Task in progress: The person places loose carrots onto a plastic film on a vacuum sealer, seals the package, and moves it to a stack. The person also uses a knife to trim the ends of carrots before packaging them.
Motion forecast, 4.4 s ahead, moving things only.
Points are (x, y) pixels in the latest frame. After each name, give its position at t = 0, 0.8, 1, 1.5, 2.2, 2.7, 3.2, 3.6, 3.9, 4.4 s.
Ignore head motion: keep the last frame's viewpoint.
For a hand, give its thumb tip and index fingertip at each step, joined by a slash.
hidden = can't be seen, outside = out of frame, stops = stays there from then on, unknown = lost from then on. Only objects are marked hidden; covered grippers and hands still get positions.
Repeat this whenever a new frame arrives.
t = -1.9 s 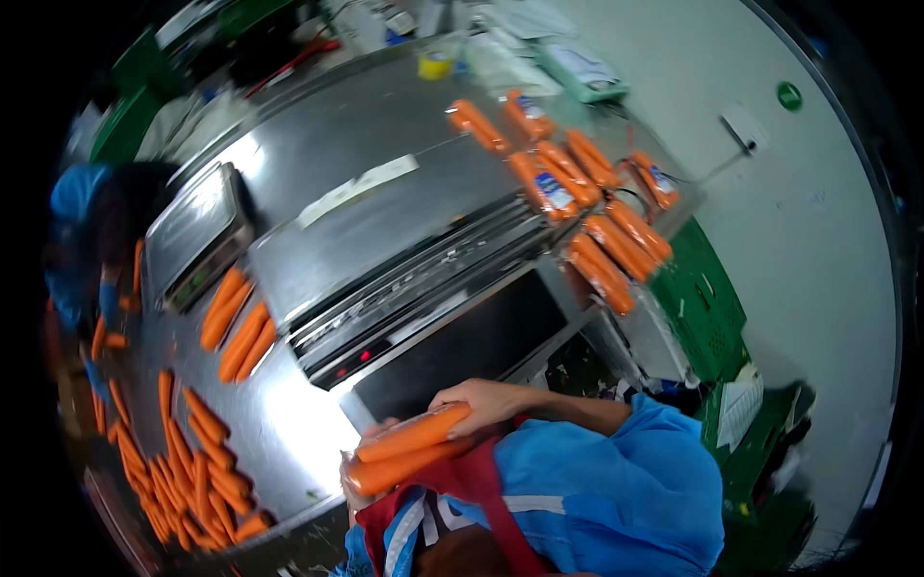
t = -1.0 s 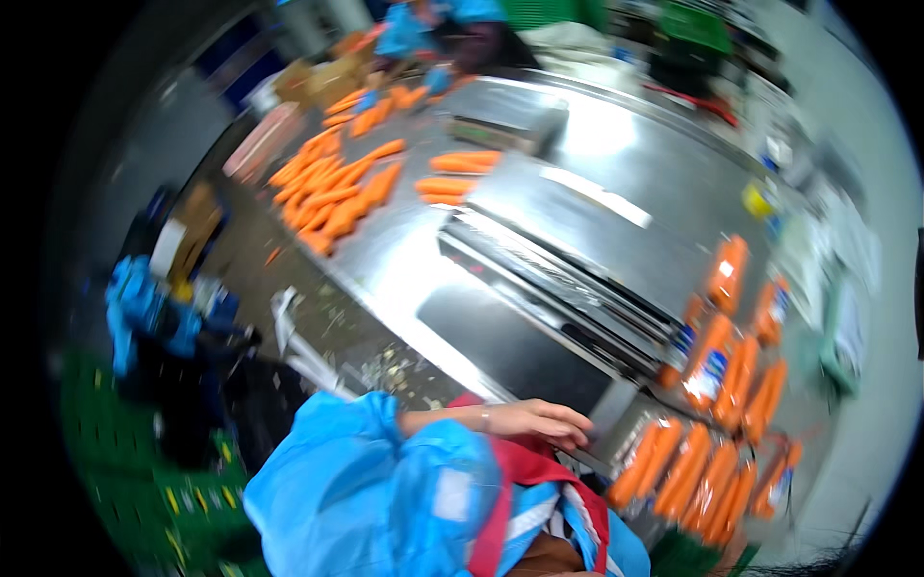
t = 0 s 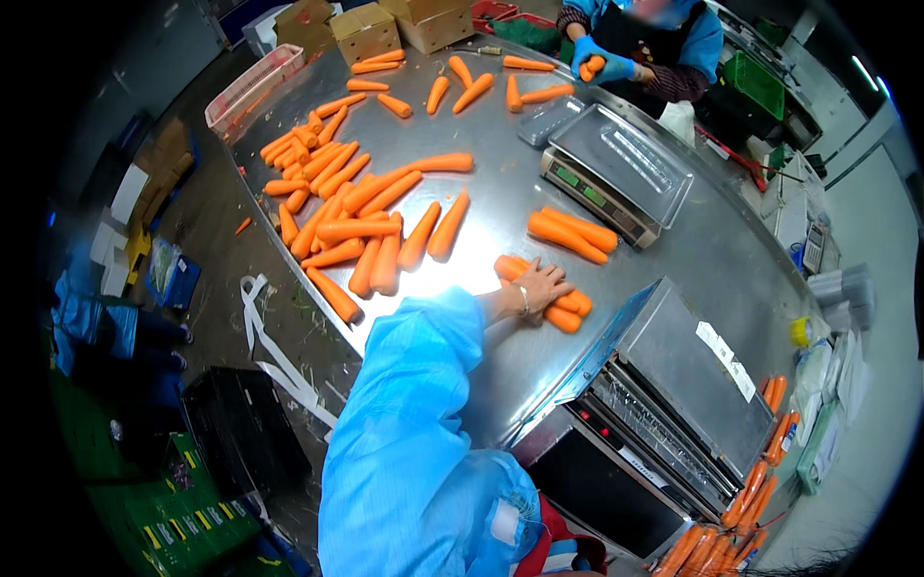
tray of three carrots: (544, 293) (562, 288) (692, 346) (702, 398) (698, 397) (698, 397) (697, 401) (597, 498) (595, 490) (577, 517)
left hand: (539, 313)/(571, 283) (549, 321)/(560, 265) (657, 364)/(694, 317) (671, 409)/(721, 369) (597, 376)/(614, 383) (669, 293)/(682, 297) (657, 347)/(660, 332) (543, 440)/(544, 449) (539, 431)/(534, 444) (597, 453)/(579, 447)
right hand: (738, 558)/(740, 551) (742, 530)/(738, 526) (732, 540)/(729, 532) outside (697, 472)/(696, 467) (812, 457)/(812, 452) (727, 417)/(728, 402) (653, 508)/(633, 512) (633, 515)/(622, 514) (591, 533)/(590, 525)

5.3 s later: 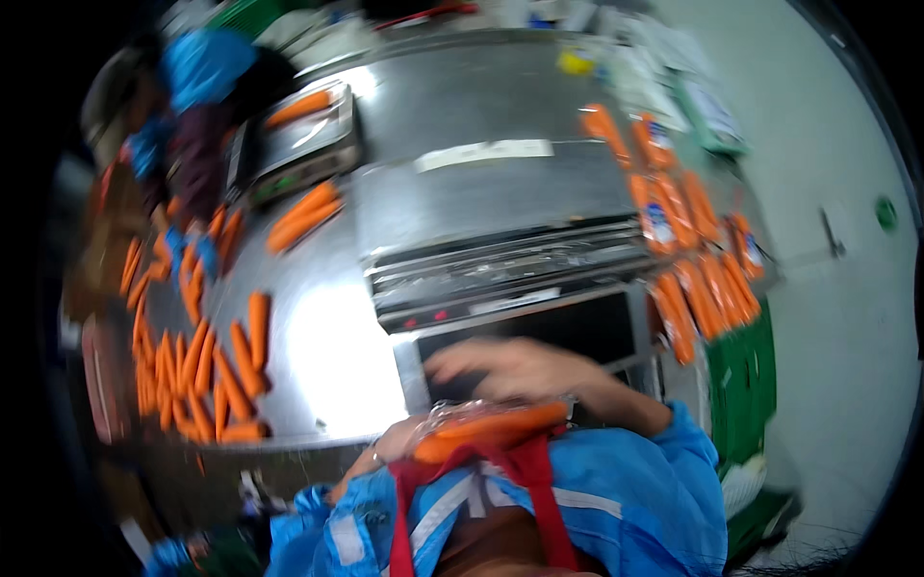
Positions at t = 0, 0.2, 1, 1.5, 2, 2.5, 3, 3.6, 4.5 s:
tray of three carrots: (488, 430) (458, 421) (721, 301) (747, 258) (747, 263) (753, 274) stops
tray of two carrots: hidden hidden hidden (439, 78) (439, 78) (439, 78) (439, 78) (439, 78) (316, 269)
left hand: (432, 410)/(449, 417) (415, 386)/(435, 393) (655, 340)/(653, 324) (614, 359)/(611, 348) (609, 353)/(604, 344) (616, 353)/(607, 344) (586, 369)/(584, 355) (316, 336)/(307, 324) (317, 279)/(303, 243)
right hand: (484, 392)/(451, 376) (507, 440)/(481, 405) (744, 320)/(729, 306) (761, 272)/(751, 270) (759, 278)/(750, 278) (749, 267)/(755, 259) (627, 244)/(632, 224) (655, 276)/(658, 265) (639, 363)/(637, 359)

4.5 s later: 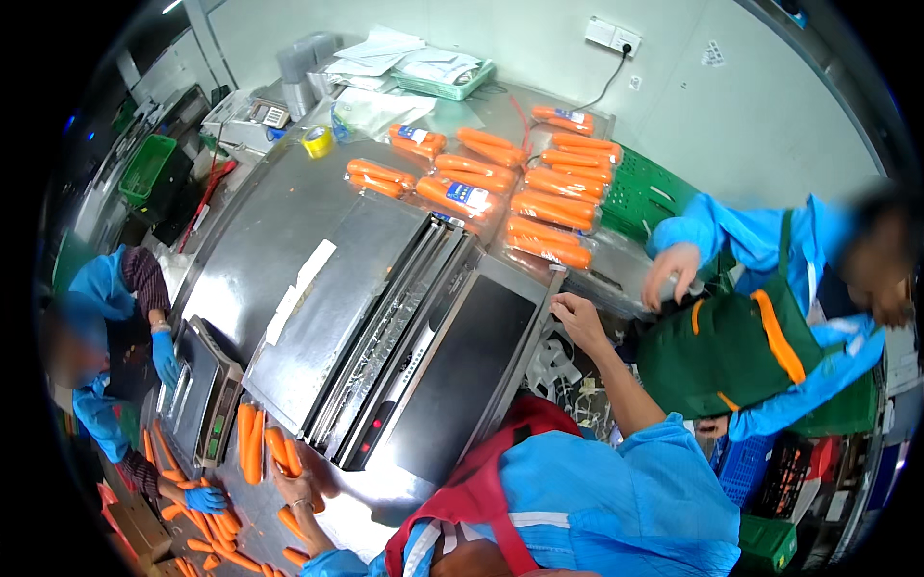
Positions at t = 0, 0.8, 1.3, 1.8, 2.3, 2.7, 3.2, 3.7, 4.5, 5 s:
tray of two carrots: (287, 462) (335, 312) (332, 326) (332, 326) (332, 326) (332, 326) (332, 326) (427, 387) (492, 397) (489, 425)
left hand: (301, 466)/(268, 451) (352, 350)/(319, 296) (325, 452)/(312, 433) (331, 432)/(338, 413) (338, 437)/(339, 431) (309, 427)/(311, 428) (274, 382)/(269, 349) (360, 454)/(378, 451) (412, 433)/(418, 445) (420, 417)/(421, 437)
right hand: (556, 305)/(553, 303) (586, 245)/(579, 242) (488, 242)/(477, 241) (427, 264)/(420, 279) (422, 265)/(413, 276) (407, 241)/(409, 245) (342, 234)/(320, 241) (430, 305)/(438, 323) (533, 323)/(540, 339) (493, 424)/(481, 438)

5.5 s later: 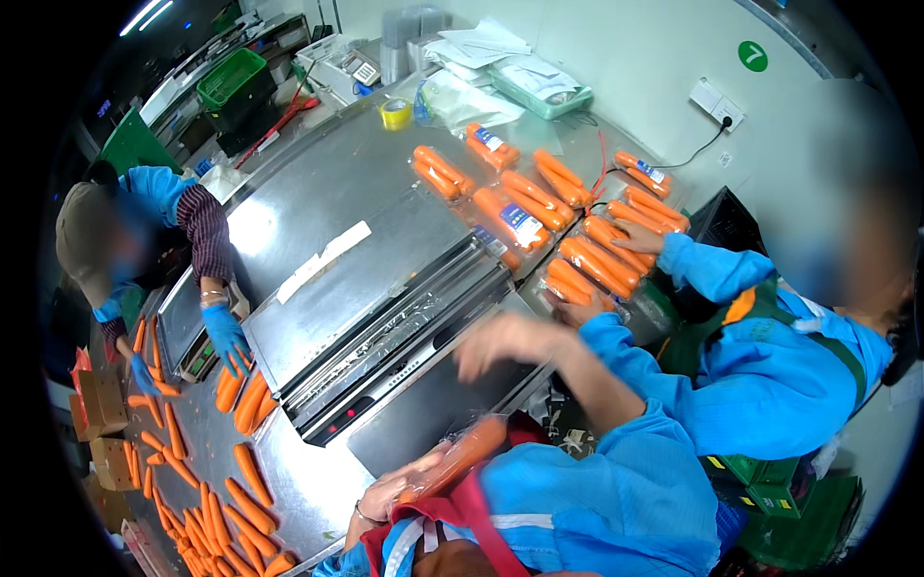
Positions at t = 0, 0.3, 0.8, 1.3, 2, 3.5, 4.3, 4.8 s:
tray of two carrots: (455, 459) (457, 456) (464, 426) (583, 303) (581, 293) hidden hidden hidden
tray of three carrots: (256, 401) (256, 401) (256, 401) (256, 401) (262, 396) (240, 449) (331, 301) (338, 308)
left hand: (413, 478)/(443, 452) (415, 468)/(444, 445) (382, 405)/(427, 376) (501, 410)/(515, 390) (290, 411)/(259, 372) (218, 471)/(215, 463) (296, 311)/(291, 300) (285, 400)/(287, 383)
right hand: (494, 350)/(474, 356) (485, 363)/(460, 353) (526, 393)/(508, 399) (630, 309)/(620, 310) (617, 280)/(613, 279) (253, 432)/(250, 405) (348, 271)/(341, 251) (460, 269)/(431, 276)

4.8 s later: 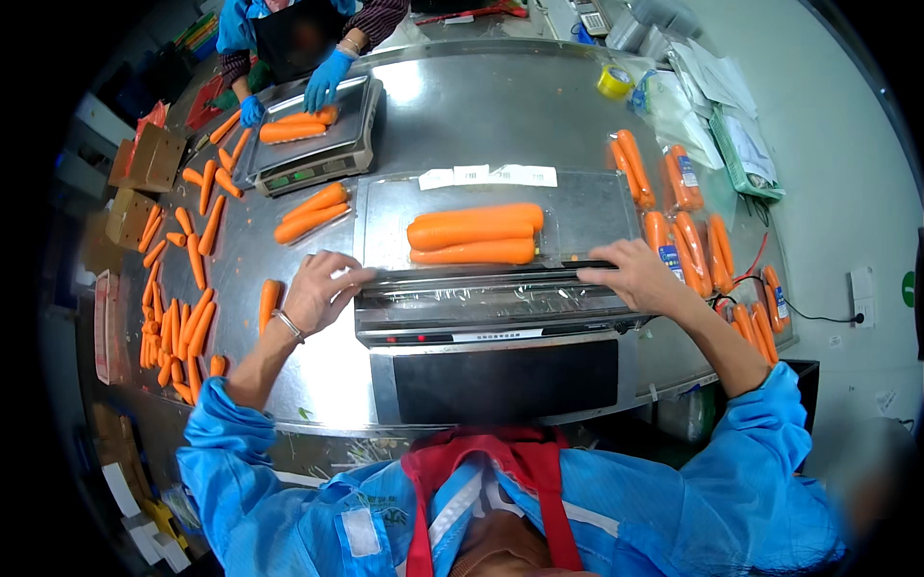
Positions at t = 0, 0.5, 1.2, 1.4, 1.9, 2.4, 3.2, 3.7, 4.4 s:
tray of three carrots: (475, 234) (475, 234) (475, 234) (486, 264) (484, 395) (489, 405) (477, 468) (457, 465) (666, 390)
left hand: (358, 285)/(371, 270) (367, 281)/(372, 283) (411, 218)/(428, 194) (403, 248)/(423, 243) (402, 383)/(418, 393) (401, 373)/(408, 385) (434, 402)/(455, 415) (433, 413)/(479, 429) (604, 388)/(611, 383)
right hand: (609, 280)/(583, 269) (604, 258)/(600, 262) (560, 209)/(545, 185) (571, 248)/(556, 246) (574, 371)/(562, 375) (590, 396)/(579, 408) (475, 473)/(457, 473) (482, 489)/(462, 441) (694, 426)/(687, 413)

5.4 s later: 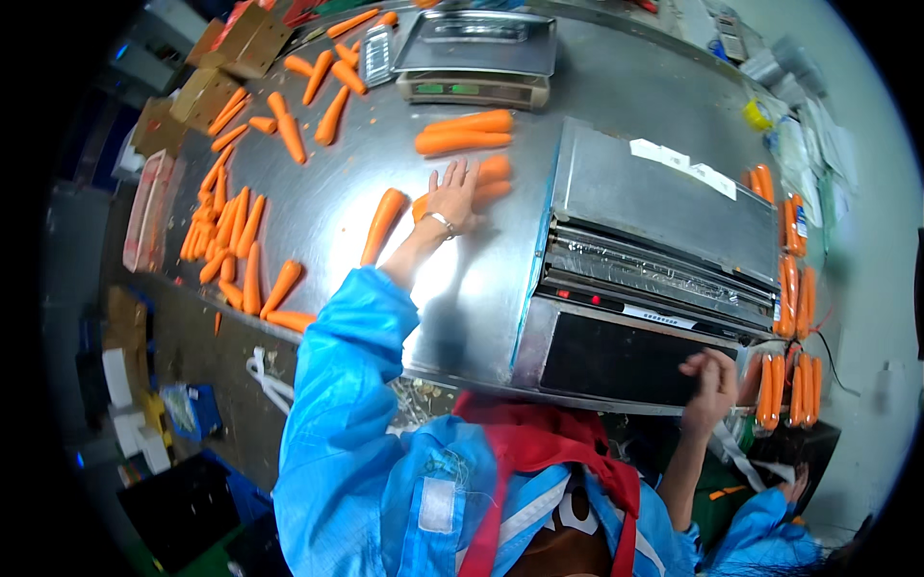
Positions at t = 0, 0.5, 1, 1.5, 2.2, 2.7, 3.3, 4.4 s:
tray of two carrots: (465, 189) (460, 171) (679, 203) (685, 222) (685, 222) (685, 222) (676, 321) (644, 401)
left hand: (478, 213)/(472, 162) (446, 205)/(459, 145) (656, 231)/(694, 179) (565, 232)/(592, 222) (561, 246)/(569, 248) (621, 119)/(659, 110) (571, 261)/(575, 269) (623, 336)/(612, 337)
right hand: (713, 366)/(709, 355) (664, 391)/(659, 385) (697, 419)/(695, 412) (758, 342)/(758, 330) (741, 268)/(739, 271) (785, 199)/(786, 180) (735, 309)/(717, 325) (654, 416)/(648, 403)

